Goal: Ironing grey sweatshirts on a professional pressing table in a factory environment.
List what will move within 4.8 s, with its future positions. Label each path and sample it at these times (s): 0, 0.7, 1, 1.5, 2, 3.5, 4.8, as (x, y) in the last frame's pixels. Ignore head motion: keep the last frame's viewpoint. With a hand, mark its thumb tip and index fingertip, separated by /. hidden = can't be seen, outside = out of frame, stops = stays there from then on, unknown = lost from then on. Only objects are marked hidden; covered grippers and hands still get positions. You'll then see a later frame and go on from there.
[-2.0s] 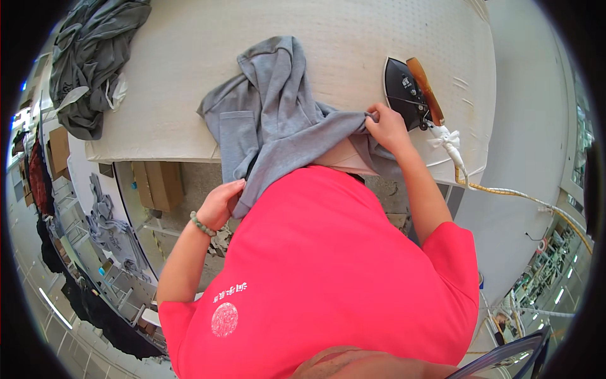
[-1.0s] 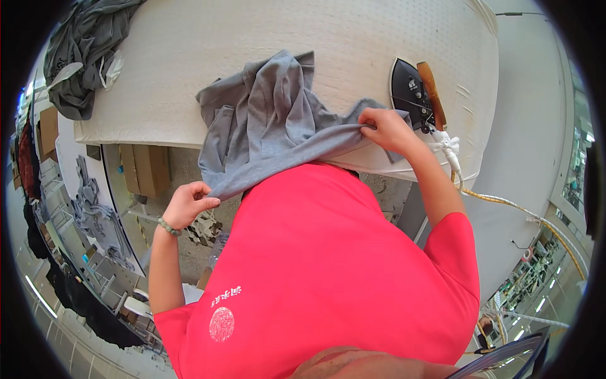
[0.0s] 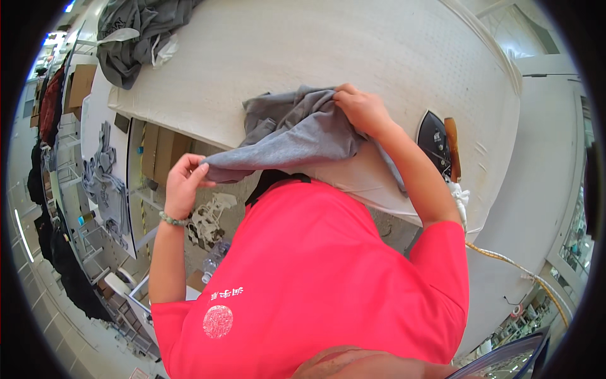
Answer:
grey MERCI hooded sweatshirt: (298, 133) outside (235, 5) (401, 81) (349, 56) (305, 84) (316, 83)
right hand: (340, 101)/(338, 97) (550, 115)/(556, 113) (458, 232)/(477, 217) (473, 201)/(467, 201) (302, 130)/(311, 136) (379, 145)/(387, 145) (350, 154)/(358, 157)

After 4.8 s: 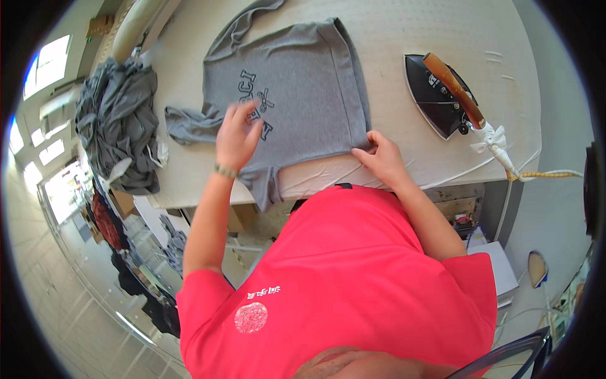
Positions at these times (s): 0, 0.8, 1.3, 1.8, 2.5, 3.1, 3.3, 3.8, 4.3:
grey MERCI hooded sweatshirt: (282, 104) (278, 106) (259, 121) (244, 129) (242, 112) (298, 101) (284, 88) (275, 92) (278, 100)
left hand: (260, 123)/(258, 102) (247, 30)/(251, 28) (196, 33)/(200, 32) (175, 48)/(180, 43) outside (336, 18)/(332, 11) (330, 15)/(322, 8) (244, 49)/(239, 49) (298, 55)/(302, 35)
right hand: (358, 149)/(368, 147) (342, 170)/(344, 169) (337, 179)/(340, 175) (327, 183)/(333, 181) (334, 182)/(342, 176) (362, 157)/(371, 160) (349, 85)/(351, 70) (315, 45)/(326, 17) (343, 30)/(354, 22)

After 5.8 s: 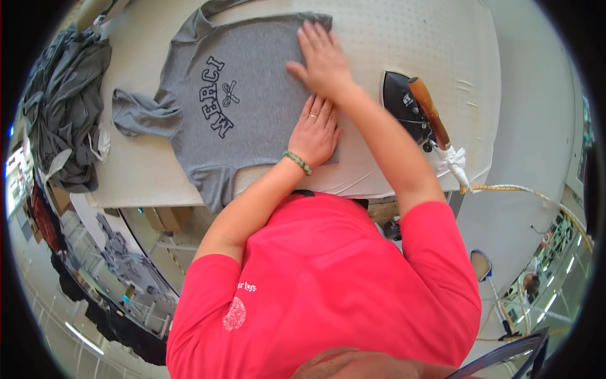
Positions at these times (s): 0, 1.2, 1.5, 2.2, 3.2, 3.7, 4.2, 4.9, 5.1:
grey MERCI hooded sweatshirt: (248, 95) (250, 103) (254, 102) (244, 115) (230, 106) (202, 141) (199, 148) (229, 107) (239, 106)
left hand: (338, 129)/(334, 101) (330, 96)/(329, 73) (339, 122)/(333, 94) (330, 165)/(331, 152) (198, 186)/(193, 185) (201, 166)/(203, 170) (200, 168)/(197, 170) (207, 170)/(201, 160) (208, 166)/(204, 163)
right hand: (295, 55)/(302, 29) (324, 131)/(323, 129) (327, 128)/(336, 106) (282, 116)/(284, 80) (247, 143)/(232, 132) (184, 123)/(185, 123) (178, 135)/(175, 135) (247, 161)/(243, 152) (244, 161)/(244, 156)

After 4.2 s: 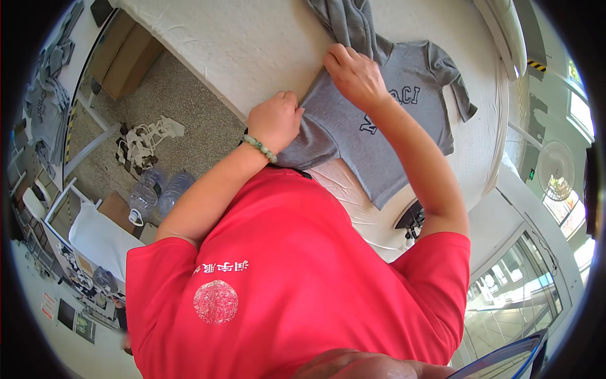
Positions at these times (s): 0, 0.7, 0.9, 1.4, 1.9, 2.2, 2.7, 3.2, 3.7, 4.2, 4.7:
grey MERCI hooded sweatshirt: (365, 128) (396, 131) (394, 134) (393, 132) (394, 129) (393, 130) (390, 126) (405, 131) (396, 120) (402, 117) (401, 119)
left hand: (302, 111)/(293, 106) (307, 121)/(317, 111) (309, 119)/(311, 113) (306, 117)/(307, 111) (300, 113)/(300, 107) (296, 107)/(288, 104) (298, 106)/(286, 104) (365, 68)/(374, 58) (388, 45)/(381, 44) (393, 35)/(404, 32) (400, 34)/(407, 33)
right hand: (331, 69)/(331, 66) (343, 156)/(346, 147) (335, 149)/(337, 145) (336, 156)/(336, 153) (324, 141)/(326, 140) (316, 110)/(320, 90) (311, 110)/(317, 84) (322, 121)/(326, 95) (418, 40)/(416, 37) (430, 45)/(428, 36) (478, 69)/(481, 64)

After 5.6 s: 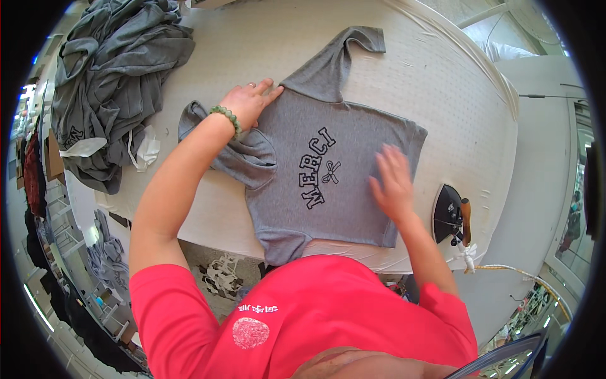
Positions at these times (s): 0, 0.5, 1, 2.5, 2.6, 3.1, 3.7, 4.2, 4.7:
grey MERCI hooded sweatshirt: (331, 171) (331, 171) (331, 171) (331, 171) (331, 171) (342, 163) (331, 172) (343, 180) (343, 180)
black steam iron with wooden handle: (451, 214) (450, 204) (293, 107) (254, 223) (260, 217) (263, 215) (309, 237) (420, 245) (428, 237)
left hand: (250, 121)/(281, 86) (250, 122)/(280, 89) (258, 126)/(264, 119) (225, 178)/(222, 176) (229, 203)/(229, 202) (264, 221)/(263, 223) (266, 251)/(265, 251) (302, 226)/(301, 213) (370, 245)/(384, 225)
right hand: (376, 177)/(384, 152) (459, 203)/(468, 199) (300, 98)/(322, 99) (263, 217)/(273, 196) (267, 206)/(280, 187) (272, 198)/(282, 178) (319, 229)/(320, 212) (429, 248)/(433, 231) (430, 238)/(439, 219)

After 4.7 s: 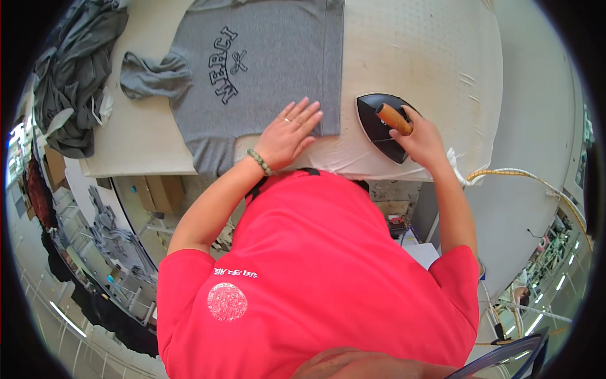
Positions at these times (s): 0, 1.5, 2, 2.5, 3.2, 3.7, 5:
grey MERCI hooded sweatshirt: (256, 71) (256, 71) (256, 71) (256, 71) (256, 71) (262, 83) (248, 69)
black steam iron with wooden handle: (388, 125) (267, 6) (370, 28) (350, 23) (374, 99) (322, 30) (370, 117)
left hand: (314, 144)/(324, 116) (224, 20)/(225, 3) (279, 35)/(284, 9) (320, 46)/(322, 17) (322, 14)/outside (333, 6)/(324, 1) (178, 136)/(175, 142)
right hand: (395, 129)/(403, 106) (276, 2)/outside (374, 19)/(389, 29) (356, 15)/(373, 23) (378, 104)/(396, 92) (327, 37)/(338, 25) (377, 115)/(388, 100)

